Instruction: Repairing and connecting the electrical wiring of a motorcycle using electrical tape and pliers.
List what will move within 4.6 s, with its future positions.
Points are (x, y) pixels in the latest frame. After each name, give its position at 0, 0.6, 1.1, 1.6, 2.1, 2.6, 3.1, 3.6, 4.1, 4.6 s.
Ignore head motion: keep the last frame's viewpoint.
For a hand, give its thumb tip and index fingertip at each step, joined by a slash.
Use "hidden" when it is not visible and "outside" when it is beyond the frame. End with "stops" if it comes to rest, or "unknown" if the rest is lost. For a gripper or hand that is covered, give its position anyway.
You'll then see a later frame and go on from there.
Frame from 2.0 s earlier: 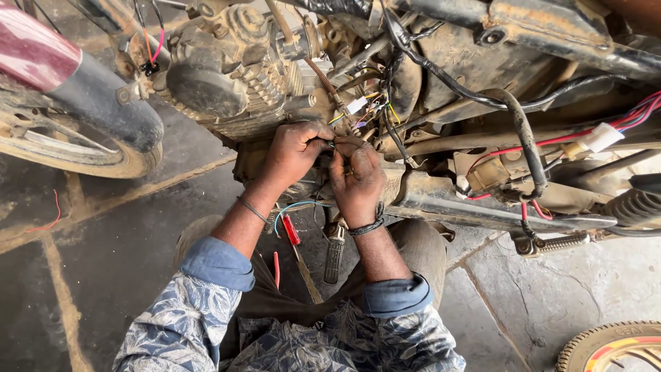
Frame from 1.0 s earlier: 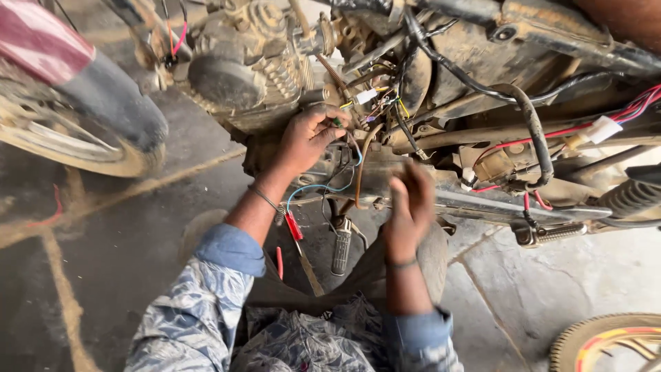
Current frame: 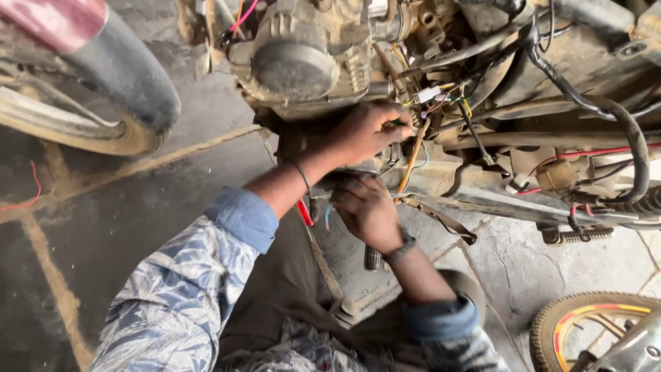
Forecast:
left hand: (409, 132)/(409, 122) (395, 137)/(386, 130) (402, 145)/(395, 137) (404, 148)/(400, 141) (403, 146)/(401, 138) (401, 145)/(400, 138) (401, 145)/(399, 138) (402, 146)/(399, 139) (399, 145)/(396, 138) (397, 144)/(396, 137)
right hand: (340, 205)/(332, 197) (344, 185)/(347, 175) (352, 188)/(357, 187) (357, 183)/(361, 184) (356, 185)/(363, 190) (354, 186)/(360, 190) (353, 187)/(361, 192) (351, 186)/(358, 190) (354, 181)/(359, 183) (348, 183)/(354, 187)

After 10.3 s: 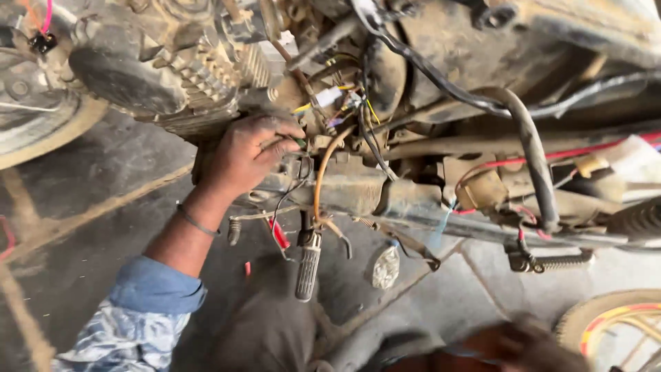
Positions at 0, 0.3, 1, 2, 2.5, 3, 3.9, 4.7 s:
thin blue and black jumper wire: (400, 231) (427, 240) (289, 182) (276, 182) (275, 185) (275, 187) (275, 197) (280, 202)
black lead with green connector: (301, 143) (284, 116) hidden (299, 123) (305, 129) (306, 131) (310, 129) (312, 134)
left hand: (301, 152)/(300, 141) (286, 125)/(291, 116) (289, 127)/(295, 123) (293, 130)/(291, 118) (298, 136)/(296, 125) (291, 138)/(300, 124) (304, 133)/(298, 122) (311, 137)/(302, 128)

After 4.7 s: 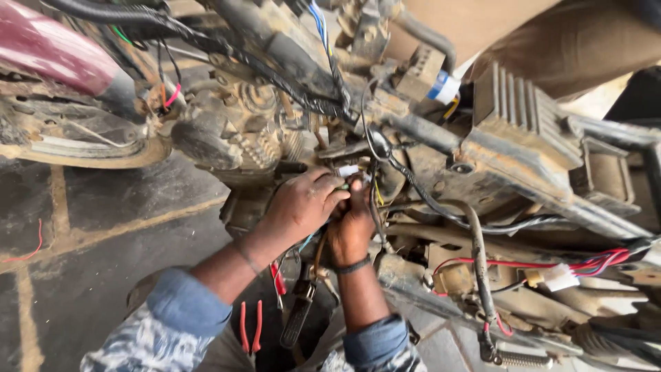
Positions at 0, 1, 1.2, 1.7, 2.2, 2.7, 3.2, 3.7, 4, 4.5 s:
thin blue and black jumper wire: (307, 242) (313, 238) (317, 235) (320, 237) (322, 229) (321, 233) (327, 240) (331, 261) (350, 260) (355, 230)
black lead with green connector: (344, 187) (340, 191) (343, 197) (343, 197) (340, 191) (342, 189) (313, 203) (348, 191) (318, 210) (344, 188)
small multi-pin harness connector: hidden (341, 179) (342, 184) (343, 184) (342, 176) (325, 183) (325, 171) (335, 186) (347, 204) (331, 217)
left hand: (343, 191)/(337, 183) (327, 182)/(334, 178) (334, 193)/(337, 183) (340, 186)/(338, 181) (339, 186)/(336, 184) (322, 199)/(327, 186) (315, 180)/(329, 176) (327, 198)/(337, 179) (336, 222)/(348, 182) (345, 238)/(338, 209)
right hand: (360, 183)/(355, 184) (356, 183)/(355, 180) (356, 177)/(358, 176) (360, 178)/(360, 170) (357, 176)/(356, 170) (360, 181)/(357, 179) (350, 230)/(342, 217) (359, 244)/(356, 232) (378, 233)/(381, 231) (358, 234)/(357, 223)

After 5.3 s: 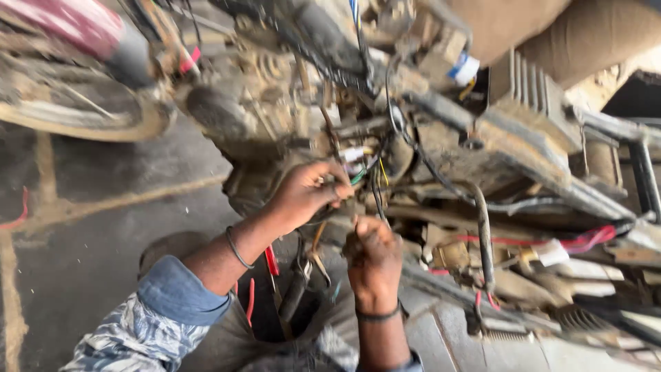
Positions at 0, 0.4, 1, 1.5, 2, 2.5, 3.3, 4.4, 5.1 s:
thin blue and black jumper wire: (375, 215) (383, 218) hidden hidden hidden (368, 218) (367, 225) (361, 236) (359, 248)
black lead with green connector: (342, 188) (337, 197) (354, 177) (350, 179) (350, 179) (351, 180) (351, 183) (302, 152) (302, 152)
small multi-pin harness connector: (328, 181) (357, 204) (357, 207) (356, 210) (357, 210) (358, 210) (360, 219) (341, 166) (341, 166)
left hand: (343, 183)/(343, 181) (350, 205)/(364, 194) (352, 213)/(367, 199) (351, 213)/(368, 202) (350, 212)/(367, 204) (352, 214)/(365, 203) (347, 216)/(362, 211) (325, 204)/(314, 229) (343, 238)/(344, 231)
right hand: (366, 224)/(357, 224) (385, 221)/(394, 213) (368, 218)/(372, 210) (369, 221)/(372, 213) (368, 222)/(370, 213) (368, 223)/(373, 211) (366, 226)/(370, 225) (365, 240)/(370, 242) (364, 251)/(368, 250)

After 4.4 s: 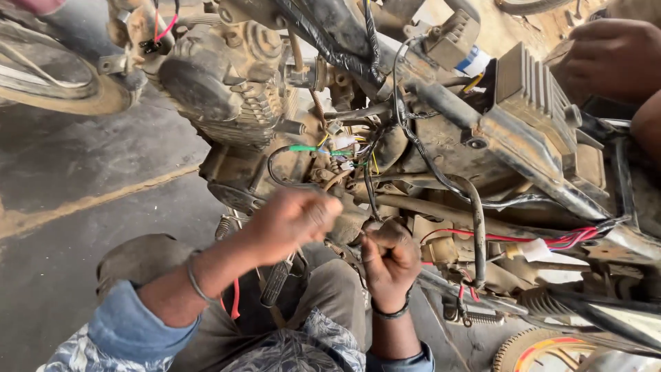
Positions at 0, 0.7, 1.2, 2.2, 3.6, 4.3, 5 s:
thin blue and black jumper wire: (362, 236) (361, 247) (355, 256) (357, 284) (463, 287) (368, 211) (361, 211)
black lead with green connector: (303, 149) (303, 149) (303, 149) (303, 149) (344, 165) stops
small multi-pin harness connector: (346, 165) (346, 165) (346, 165) (346, 165) (344, 192) (347, 190) (351, 194)
left hand: (330, 203)/(316, 228) (348, 238)/(348, 230) (351, 243)/(341, 267) (351, 266)/(353, 256) (352, 209)/(356, 190) (351, 210)/(358, 191) (349, 211)/(356, 197)
right hand: (367, 240)/(372, 242) (366, 250)/(370, 249) (357, 253)/(362, 249) (360, 264)/(362, 262) (444, 264)/(453, 261) (374, 214)/(378, 211) (363, 215)/(368, 211)

